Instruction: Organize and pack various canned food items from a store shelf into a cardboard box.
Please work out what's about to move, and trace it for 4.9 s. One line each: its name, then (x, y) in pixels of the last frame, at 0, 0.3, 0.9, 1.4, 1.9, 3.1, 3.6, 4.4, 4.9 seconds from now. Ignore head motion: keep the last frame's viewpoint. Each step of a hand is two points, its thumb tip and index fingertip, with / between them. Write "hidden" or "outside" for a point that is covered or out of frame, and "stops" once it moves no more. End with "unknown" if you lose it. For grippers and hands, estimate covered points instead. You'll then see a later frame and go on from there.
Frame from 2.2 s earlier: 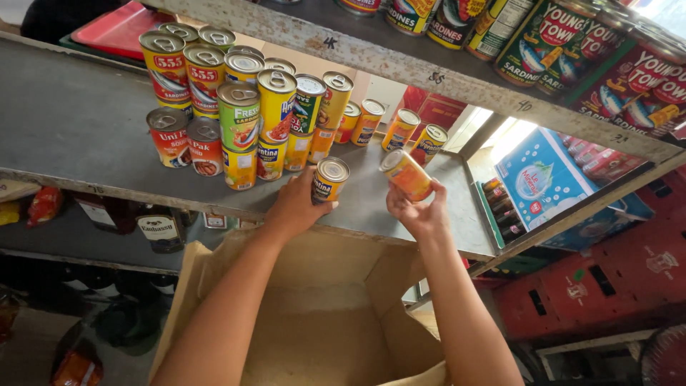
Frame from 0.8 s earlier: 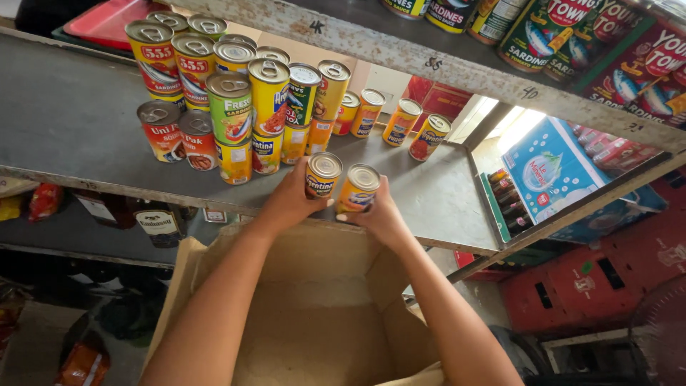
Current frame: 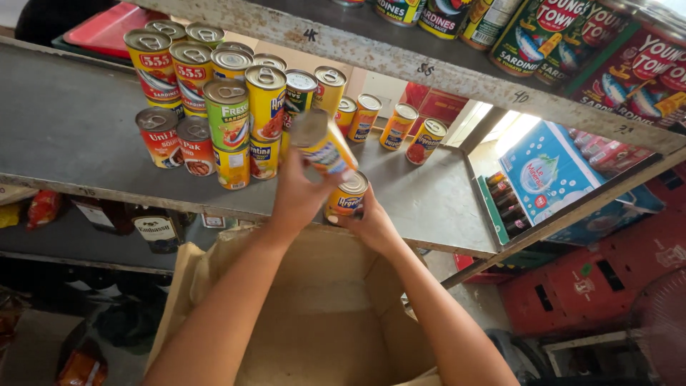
orange-yellow Argentina can: (324, 145) (345, 154) (357, 157) (364, 156) (363, 154) (363, 153) (364, 153) (344, 135) (331, 123)
orange-yellow Argentina can: (346, 198) (349, 200) (351, 209) (352, 209) (351, 208) (341, 208) (340, 208) (329, 183) (319, 169)
left hand: (347, 174)/(325, 143) (357, 186)/(335, 147) (366, 192)/(345, 153) (369, 193)/(345, 154) (364, 194)/(348, 166) (354, 192)/(346, 167) (354, 191)/(347, 168) (334, 188)/(322, 156) (323, 181)/(311, 170)
right hand: (335, 218)/(350, 178) (340, 220)/(348, 176) (336, 219)/(352, 176) (339, 216)/(350, 180) (335, 220)/(351, 175) (345, 205)/(363, 173) (346, 204)/(363, 172) (329, 193)/(341, 163) (325, 178)/(337, 181)

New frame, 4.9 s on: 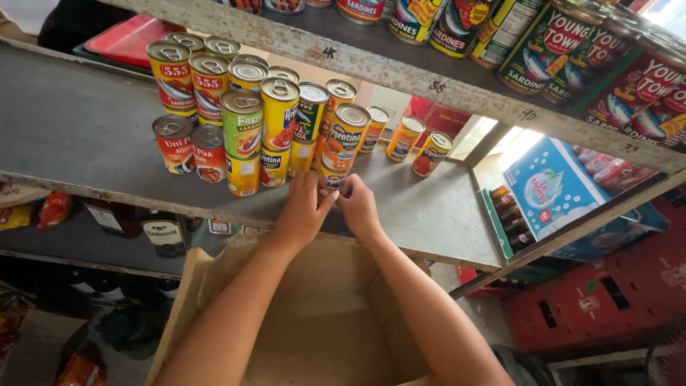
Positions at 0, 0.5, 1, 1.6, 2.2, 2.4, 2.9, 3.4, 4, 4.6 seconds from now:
orange-yellow Argentina can: (344, 137) (338, 126) stops
yellow Argentina pull-tab can: (432, 153) (432, 153) (426, 148) (370, 195) (340, 202) (340, 201) (341, 206) (344, 209) stops
orange-yellow Argentina can: (404, 139) (404, 139) (404, 139) (404, 139) (404, 139) (404, 142) (414, 171) (403, 161) (385, 179) (366, 171)
left hand: (334, 193)/(322, 182) (333, 194)/(325, 177) (338, 203)/(327, 183) (353, 223)/(335, 183) (353, 231)/(335, 190) (354, 232)/(336, 191) (356, 232)/(337, 193) (353, 232)/(337, 192) (353, 231)/(336, 190) (354, 232)/(341, 193)
right hand: (335, 190)/(347, 193) (332, 190)/(335, 182) (423, 161)/(446, 126) (372, 202)/(378, 172) (403, 159)/(414, 129) (400, 152)/(416, 136) (424, 171)/(427, 182) (403, 173)/(384, 167) (362, 205)/(367, 186) (354, 209)/(367, 175)

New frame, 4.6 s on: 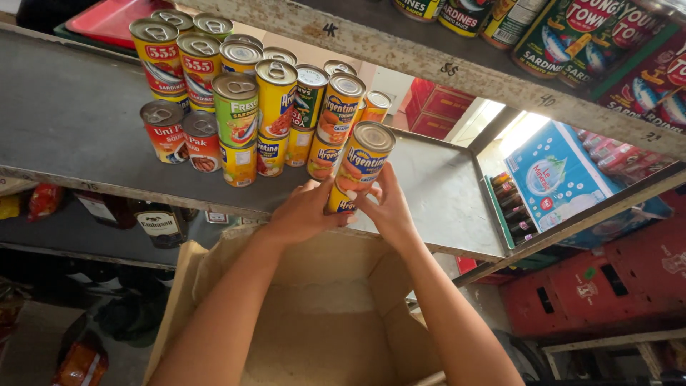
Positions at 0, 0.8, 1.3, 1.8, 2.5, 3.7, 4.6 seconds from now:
yellow Argentina pull-tab can: (342, 199) (338, 199) (340, 200) (339, 200) (335, 193) (320, 181) (313, 172)
orange-yellow Argentina can: (364, 157) (362, 158) (363, 155) (364, 157) (360, 151) (334, 135) (323, 129)
left hand: (351, 220)/(337, 179) (352, 220)/(338, 179) (351, 219)/(337, 178) (352, 221)/(338, 175) (347, 212)/(334, 171) (335, 192)/(306, 167) (324, 186)/(302, 185)
right hand: (352, 196)/(365, 161) (343, 192)/(357, 163) (348, 191)/(356, 163) (343, 196)/(359, 160) (343, 189)/(356, 162) (334, 197)/(337, 189) (325, 206)/(329, 187)

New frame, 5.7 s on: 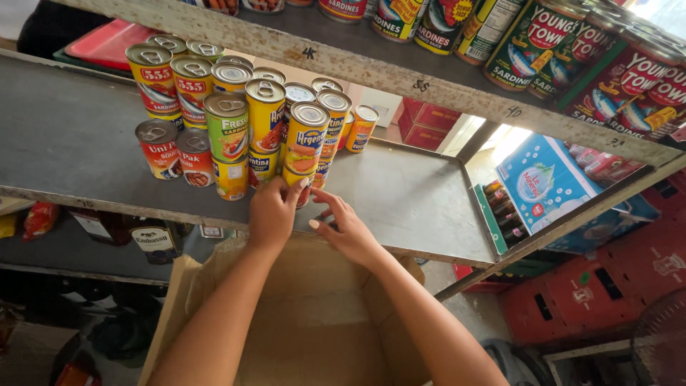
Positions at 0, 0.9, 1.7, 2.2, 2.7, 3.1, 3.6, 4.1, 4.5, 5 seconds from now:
orange can with plain lid: (360, 129) (360, 129) (349, 141) (356, 167) (357, 176) (357, 184) (357, 198) (368, 192) (368, 192) (381, 176)
yellow and red 555 can: (346, 130) hidden hidden (341, 154) (350, 182) (347, 189) (340, 197) (337, 198) stops
left hand: (303, 181)/(288, 194) (323, 209)/(318, 184) (316, 202)/(309, 183) (315, 202)/(308, 184) (318, 205)/(311, 186) (321, 208)/(316, 184) (331, 216)/(342, 186) (333, 220)/(325, 175) (336, 219)/(325, 185) (338, 222)/(324, 187)
right hand: (311, 226)/(313, 189) (355, 160)/(361, 141) (347, 130)/(348, 121) (344, 156)/(357, 132) (350, 192)/(364, 163) (347, 204)/(360, 170) (342, 204)/(357, 165) (348, 210)/(364, 180) (350, 213)/(359, 186) (361, 188)/(379, 159)

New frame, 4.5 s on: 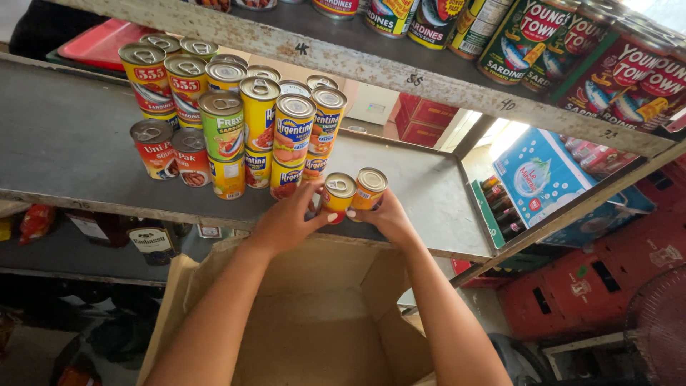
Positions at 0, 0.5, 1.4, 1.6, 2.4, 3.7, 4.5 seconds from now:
orange can with plain lid: (368, 191) (381, 174) (351, 167) (350, 167) (352, 165) (371, 188) (353, 201)
yellow and red 555 can: (336, 197) (337, 201) (333, 209) (332, 209) (333, 209) (338, 198) (345, 172)
left hand: (336, 218)/(324, 184) (337, 220)/(323, 186) (336, 222)/(324, 186) (335, 222)/(325, 186) (336, 222)/(325, 189) (344, 220)/(324, 190) (358, 195)/(339, 162)
right hand: (349, 212)/(358, 185) (360, 186)/(378, 157) (333, 190)/(355, 164) (333, 191)/(353, 164) (329, 199)/(344, 176) (356, 201)/(368, 181) (339, 216)/(346, 186)

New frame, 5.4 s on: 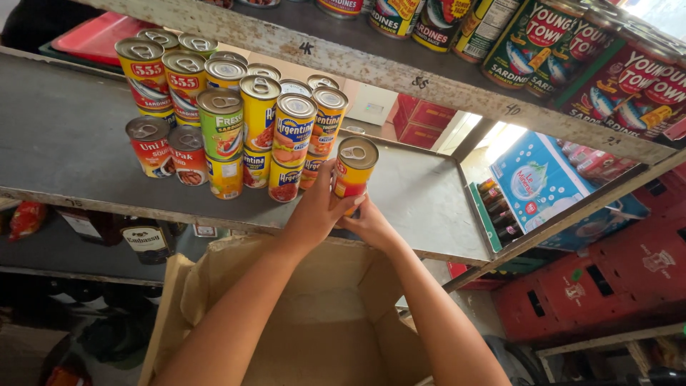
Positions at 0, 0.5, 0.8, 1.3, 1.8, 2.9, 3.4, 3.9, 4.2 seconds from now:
orange can with plain lid: (349, 211) (347, 213) (347, 214) (345, 212) (344, 211) (328, 191) (320, 186) hidden hidden
yellow and red 555 can: (353, 168) (356, 166) (357, 165) (355, 165) (353, 164) (339, 154) (332, 148) (328, 148) (322, 149)
left hand: (360, 198)/(343, 163) (363, 197)/(344, 161) (360, 197)/(340, 161) (359, 197)/(345, 177) (356, 196)/(342, 173) (339, 192)/(327, 203) (331, 191)/(320, 196) (329, 190)/(320, 196) (321, 186)/(308, 192)
right hand: (334, 218)/(342, 183) (335, 219)/(339, 188) (334, 221)/(341, 186) (335, 222)/(341, 184) (334, 223)/(343, 183) (329, 211)/(332, 195) (326, 214)/(329, 199) stops

